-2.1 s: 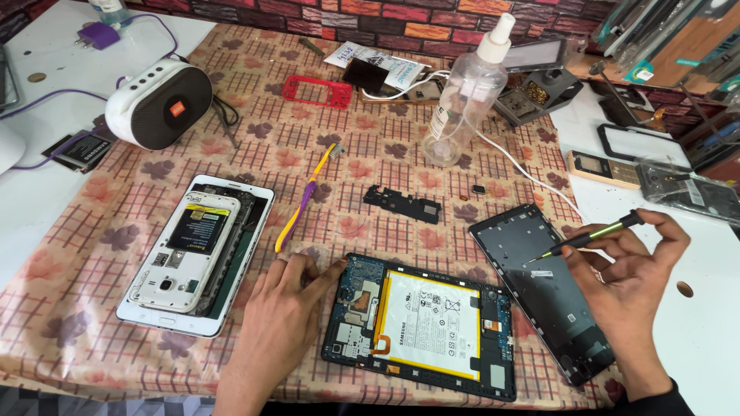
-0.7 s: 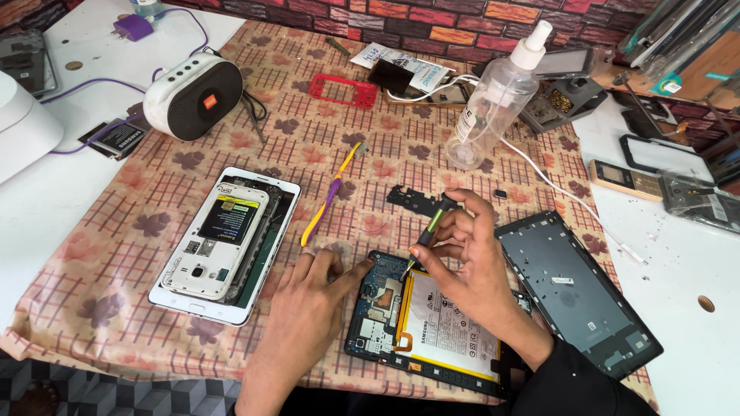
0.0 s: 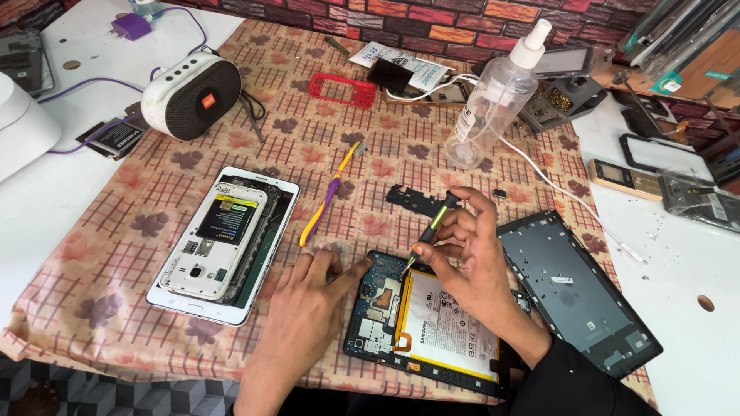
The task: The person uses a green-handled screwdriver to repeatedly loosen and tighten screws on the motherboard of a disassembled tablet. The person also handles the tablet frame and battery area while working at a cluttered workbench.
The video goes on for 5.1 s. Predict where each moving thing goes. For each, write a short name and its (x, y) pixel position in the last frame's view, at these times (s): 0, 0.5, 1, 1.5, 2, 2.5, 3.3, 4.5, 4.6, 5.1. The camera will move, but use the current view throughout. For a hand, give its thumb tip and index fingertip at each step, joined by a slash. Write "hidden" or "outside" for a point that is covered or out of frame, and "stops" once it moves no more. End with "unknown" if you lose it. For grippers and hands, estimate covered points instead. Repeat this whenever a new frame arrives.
green and black screwdriver: (430, 232) (430, 233) (435, 233) (431, 239) (429, 244) (428, 244) (418, 253) (419, 254) (421, 251) (489, 238)
left hand: (340, 291)/(366, 257) (352, 302)/(402, 280) (374, 355)/(417, 333) outside/(454, 403) outside/(453, 408) (405, 393)/(414, 368) (353, 306)/(361, 265) (351, 315)/(369, 283) (351, 316)/(370, 284) (351, 306)/(361, 267)
right hand: (419, 249)/(454, 187) (419, 248)/(455, 189) (429, 246)/(466, 188) (422, 253)/(459, 195) (420, 260)/(458, 206) (418, 262)/(455, 210) (424, 267)/(436, 234) (407, 270)/(432, 224) (418, 269)/(442, 231) (492, 257)/(534, 209)

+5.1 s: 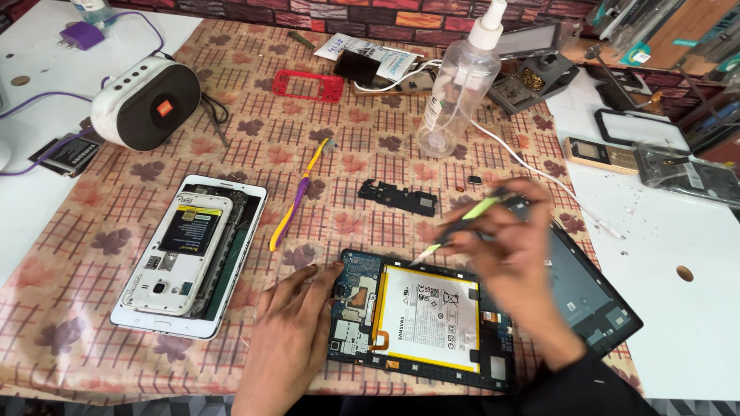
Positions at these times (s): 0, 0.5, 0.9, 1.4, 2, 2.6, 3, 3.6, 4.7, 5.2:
green and black screwdriver: (460, 224) (595, 239) (586, 236) (589, 237) (403, 227) (377, 236) (376, 237) (369, 246) (367, 252) (348, 268)
right hand: (464, 243)/(503, 191) (587, 249)/(652, 216) (577, 249)/(639, 213) (578, 254)/(636, 216) (401, 244)/(441, 179) (372, 259)/(397, 196) (373, 259)/(397, 197) (368, 267)/(388, 208) (362, 270)/(378, 235) (346, 287)/(364, 252)

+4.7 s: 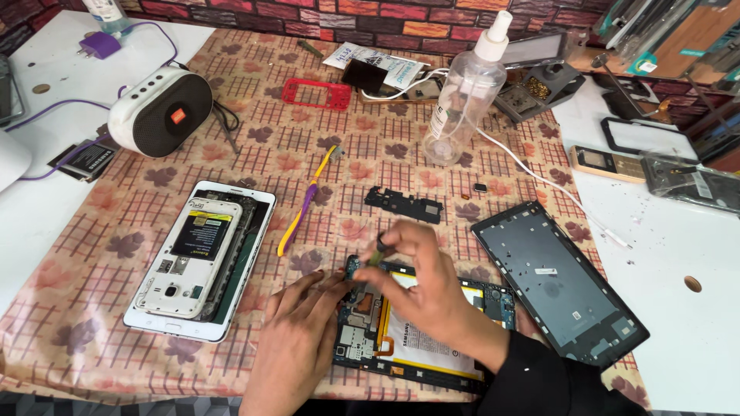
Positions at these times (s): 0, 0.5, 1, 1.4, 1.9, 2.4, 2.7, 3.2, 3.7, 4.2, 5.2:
green and black screwdriver: (373, 259) (354, 274) (356, 273) (373, 276) (508, 235) (577, 237) (575, 235) (574, 236) (576, 233) (381, 276) (366, 292)
left hand: (333, 315)/(342, 283) (331, 316)/(336, 282) (330, 316)/(339, 283) (329, 321)/(338, 292) (323, 324)/(345, 297) (321, 325)/(343, 300) (324, 323)/(343, 298) (325, 324)/(343, 297) (326, 321)/(343, 293) (327, 313)/(339, 285) (326, 316)/(336, 286)
right hand: (368, 276)/(384, 241) (352, 293)/(371, 258) (362, 292)/(377, 251) (353, 293)/(385, 251) (494, 250)/(547, 206) (562, 258)/(616, 211) (562, 256)/(617, 210) (562, 254)/(617, 208) (563, 251)/(623, 205) (376, 298)/(406, 244) (364, 313)/(382, 272)

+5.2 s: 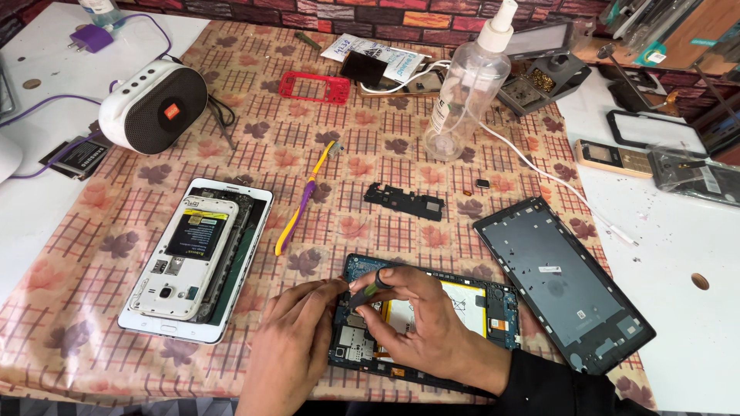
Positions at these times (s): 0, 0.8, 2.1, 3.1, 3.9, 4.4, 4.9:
green and black screwdriver: (367, 292) (339, 290) (341, 287) (561, 238) (584, 243) (461, 218) (406, 247)
left hand: (326, 316)/(336, 285) (323, 322)/(326, 297) (325, 317)/(329, 294) (334, 316)/(342, 292) (332, 318)/(342, 292) (337, 318)/(345, 287) (332, 315)/(339, 277)
right hand: (364, 314)/(382, 272) (326, 313)/(336, 269) (340, 318)/(350, 277) (544, 252)/(609, 208) (572, 265)/(633, 217) (449, 245)/(501, 181) (400, 275)/(435, 206)

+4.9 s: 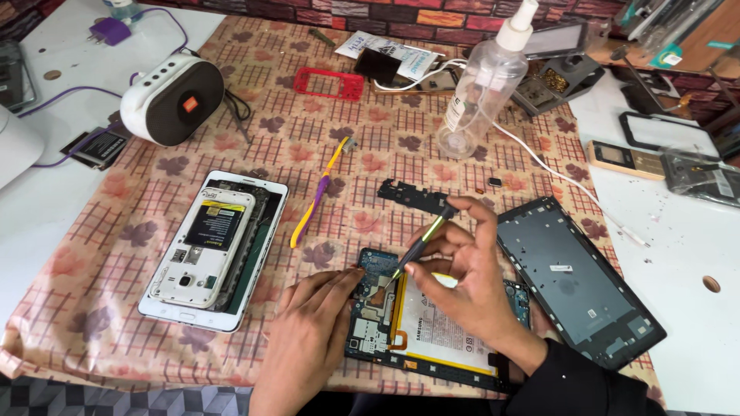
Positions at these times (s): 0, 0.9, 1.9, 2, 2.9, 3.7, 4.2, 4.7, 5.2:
green and black screwdriver: (421, 242) (422, 254) (423, 251) (423, 252) (418, 261) (410, 270) (406, 274) (414, 274) (407, 274)
left hand: (345, 307)/(353, 270) (356, 313)/(365, 286) stops
right hand: (414, 268)/(450, 202) (417, 278)/(447, 211) (421, 274)/(449, 210) (420, 274)/(451, 210) (409, 284)/(437, 228) (416, 293)/(432, 261) (400, 293)/(420, 264) (396, 294)/(427, 253) (394, 295)/(423, 257)

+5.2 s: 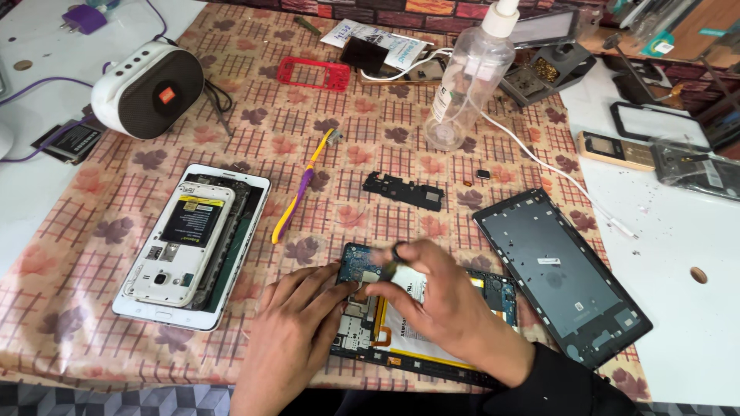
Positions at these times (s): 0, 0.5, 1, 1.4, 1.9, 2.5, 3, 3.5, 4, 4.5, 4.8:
green and black screwdriver: (388, 269) (388, 279) (394, 274) (387, 273) (396, 278) (399, 271) (611, 235) (579, 239) (570, 245) (427, 282) (420, 288)
left hand: (336, 311)/(347, 284) (338, 314)/(349, 285) (338, 314)/(348, 284) (339, 311)/(349, 283) (340, 310)/(349, 283) (338, 318)/(345, 290) (336, 356)/(343, 300) (345, 354)/(343, 310) (346, 355)/(346, 314) (342, 342)/(351, 313) (340, 345)/(353, 319)
right hand: (377, 290)/(404, 251) (370, 301)/(401, 260) (371, 293)/(405, 247) (389, 295)/(397, 257) (375, 298)/(409, 255) (385, 288)/(421, 242) (591, 248)/(669, 210) (565, 257)/(625, 218) (554, 260)/(626, 220) (418, 306)/(472, 244) (410, 309)/(461, 251)

